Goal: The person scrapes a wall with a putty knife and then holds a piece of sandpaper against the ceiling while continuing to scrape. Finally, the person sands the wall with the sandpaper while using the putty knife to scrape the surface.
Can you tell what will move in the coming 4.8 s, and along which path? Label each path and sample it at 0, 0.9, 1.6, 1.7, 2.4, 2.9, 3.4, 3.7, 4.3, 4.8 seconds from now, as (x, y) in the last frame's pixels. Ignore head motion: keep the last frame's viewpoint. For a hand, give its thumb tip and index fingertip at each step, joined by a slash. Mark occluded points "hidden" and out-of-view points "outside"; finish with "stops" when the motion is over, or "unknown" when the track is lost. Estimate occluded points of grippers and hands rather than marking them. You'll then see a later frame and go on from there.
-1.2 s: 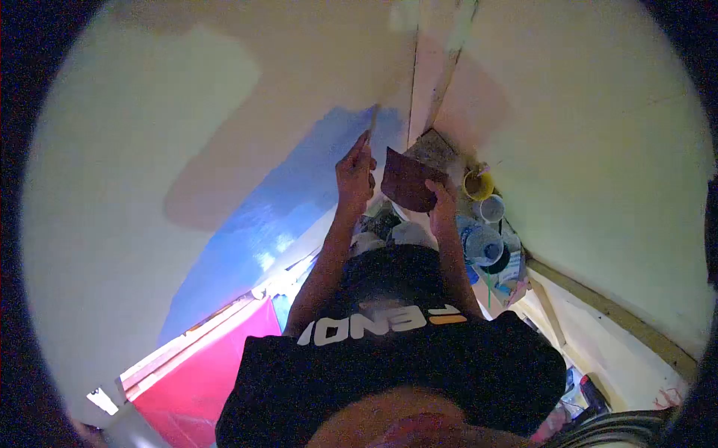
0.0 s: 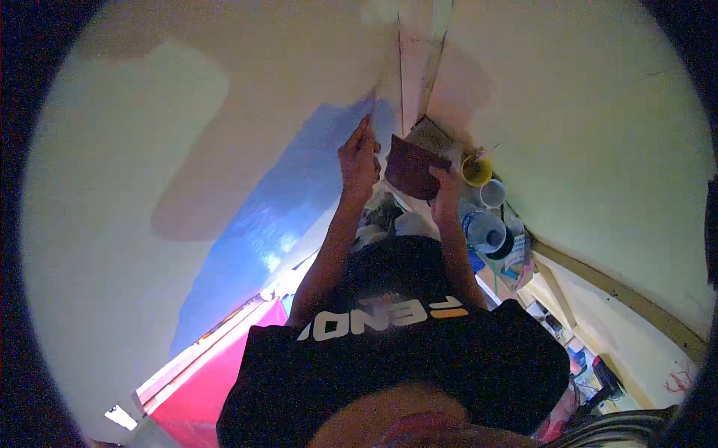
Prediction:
right hand: (433, 171)/(435, 159) (427, 161)/(427, 150) (420, 164)/(418, 154) (420, 163)/(418, 154) (425, 170)/(424, 158) (437, 172)/(437, 158) (434, 176)/(434, 162) (441, 178)/(441, 163) (438, 179)/(436, 165) (434, 174)/(432, 161)

